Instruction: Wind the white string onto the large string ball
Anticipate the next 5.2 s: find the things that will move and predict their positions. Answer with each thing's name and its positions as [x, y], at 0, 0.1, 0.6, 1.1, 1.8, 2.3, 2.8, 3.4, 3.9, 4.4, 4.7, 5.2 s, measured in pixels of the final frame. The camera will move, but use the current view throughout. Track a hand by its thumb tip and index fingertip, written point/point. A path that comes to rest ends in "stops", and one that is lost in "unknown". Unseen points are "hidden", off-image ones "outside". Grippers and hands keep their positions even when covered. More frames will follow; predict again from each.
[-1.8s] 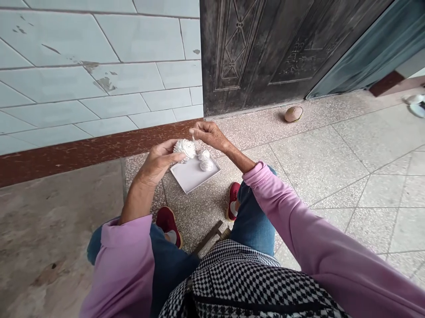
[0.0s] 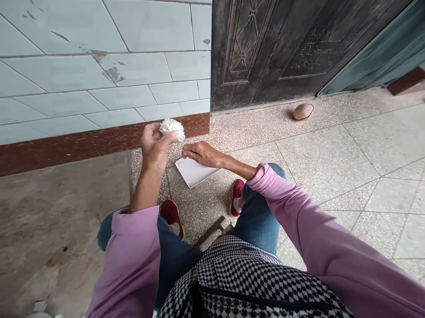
large white string ball: [172, 130] [172, 132] [189, 142] [178, 131] [194, 146] [176, 128] [190, 143] [172, 129] [192, 146] [179, 135] [174, 134] [194, 149]
left hand: [177, 131]/[161, 126] [181, 134]/[163, 126] [190, 146]/[186, 134] [181, 134]/[169, 128] [193, 148]/[190, 140] [178, 131]/[167, 125] [191, 147]/[186, 135] [177, 133]/[161, 128] [197, 155]/[189, 137] [182, 140]/[172, 130] [184, 137]/[162, 131] [199, 158]/[186, 143]
right hand: [182, 153]/[187, 160] [180, 155]/[187, 161] [185, 124]/[198, 135] [187, 144]/[192, 151] [186, 125]/[202, 136] [181, 147]/[188, 152] [186, 126]/[201, 135] [180, 146]/[186, 152] [186, 116]/[199, 130] [183, 139]/[189, 147] [177, 151]/[186, 158] [188, 129]/[202, 137]

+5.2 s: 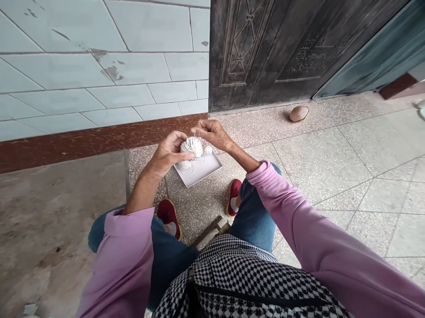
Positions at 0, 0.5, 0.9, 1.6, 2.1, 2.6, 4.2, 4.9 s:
large white string ball: [192, 148] [173, 129] [179, 134] [188, 137] [173, 132] [188, 143] [176, 131] [175, 135]
left hand: [196, 157]/[184, 141] [179, 134]/[165, 124] [190, 140]/[171, 130] [190, 140]/[185, 131] [181, 136]/[166, 126] [191, 140]/[188, 136] [179, 132]/[169, 127] [182, 136]/[169, 129]
right hand: [186, 129]/[200, 136] [183, 142]/[188, 149] [180, 142]/[190, 149] [184, 126]/[196, 136] [176, 145]/[186, 153] [175, 130]/[195, 136] unknown

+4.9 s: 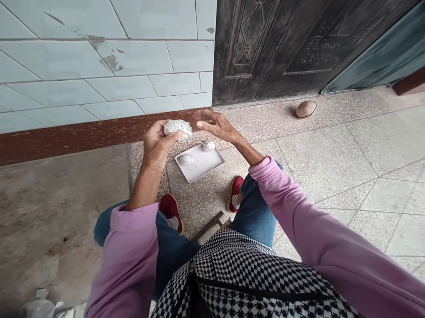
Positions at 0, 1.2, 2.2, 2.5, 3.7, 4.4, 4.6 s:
large white string ball: [178, 130] [186, 128] [180, 131] [171, 129] [180, 129] [183, 134] [185, 137]
left hand: [185, 132]/[172, 124] [179, 123]/[176, 126] [180, 124]/[178, 129] [174, 122]/[166, 128] [180, 125]/[172, 125] [184, 129]/[178, 131] [185, 130]/[179, 134]
right hand: [188, 126]/[190, 121] [176, 124]/[183, 127] [173, 135]/[181, 131] [171, 145]/[189, 152] [178, 131]/[196, 138] stops

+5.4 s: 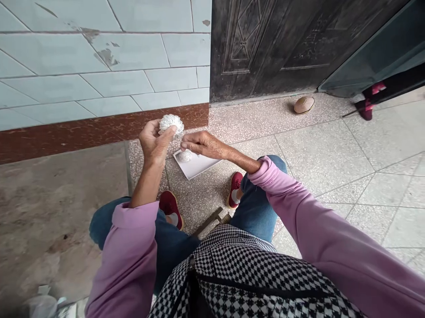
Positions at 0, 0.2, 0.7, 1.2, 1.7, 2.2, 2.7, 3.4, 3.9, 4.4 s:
large white string ball: [171, 125] [185, 133] [180, 127] [177, 127] [195, 139] [185, 130] [170, 127] [186, 134] [174, 130] [176, 147]
left hand: [178, 123]/[165, 122] [191, 134]/[181, 128] [182, 126]/[175, 122] [183, 128]/[172, 122] [192, 132]/[192, 139] [185, 125]/[180, 122] [175, 124]/[164, 121] [184, 132]/[181, 127] [180, 134]/[172, 125] [172, 146]/[182, 127]
right hand: [176, 143]/[187, 150] [181, 114]/[196, 126] [180, 127]/[192, 135] [173, 141]/[191, 146] [175, 116]/[200, 125] [179, 120]/[195, 132] [177, 144]/[189, 149] [179, 122]/[195, 134] [176, 142]/[189, 147] [167, 120]/[193, 127]

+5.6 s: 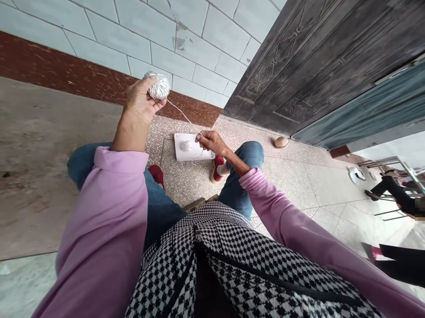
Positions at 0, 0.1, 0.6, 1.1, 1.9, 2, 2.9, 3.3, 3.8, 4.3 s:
large white string ball: [157, 86] [159, 87] [171, 96] [188, 95] [192, 98] [192, 98] [204, 115] [200, 112] [205, 111] [203, 100]
left hand: [161, 74]/[148, 84] [162, 76]/[151, 83] [176, 90]/[165, 91] [192, 88]/[186, 92] [197, 98]/[188, 92] [196, 95]/[187, 92] [210, 106]/[205, 117] [207, 115]/[203, 109] [209, 112]/[205, 109] [206, 97]/[199, 99]
right hand: [187, 134]/[197, 143] [189, 136]/[197, 144] [201, 129]/[204, 127] [186, 103]/[185, 103] [197, 111]/[198, 119] [197, 115]/[198, 121] [198, 102]/[209, 111] [201, 105]/[212, 112] [200, 100]/[213, 110] [200, 101]/[209, 111]

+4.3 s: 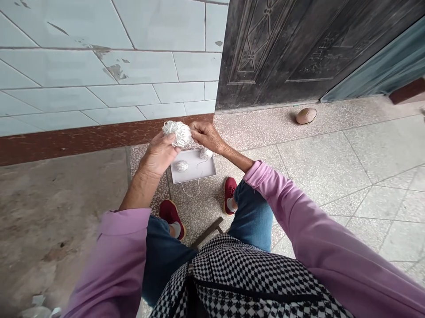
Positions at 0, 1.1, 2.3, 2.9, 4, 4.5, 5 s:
large white string ball: [177, 133] [186, 144] [181, 141] [177, 136] [180, 144] [41, 120] [150, 135]
left hand: [178, 132]/[173, 131] [189, 146]/[185, 140] [184, 143]/[181, 137] [181, 141]/[172, 129] [185, 146]/[182, 137] [25, 118]/[58, 116] [159, 138]/[146, 127]
right hand: [177, 130]/[192, 137] [179, 127]/[200, 133] [180, 130]/[195, 139] [182, 141]/[193, 148] [179, 132]/[199, 136] [202, 117]/[217, 121] [200, 125]/[196, 125]

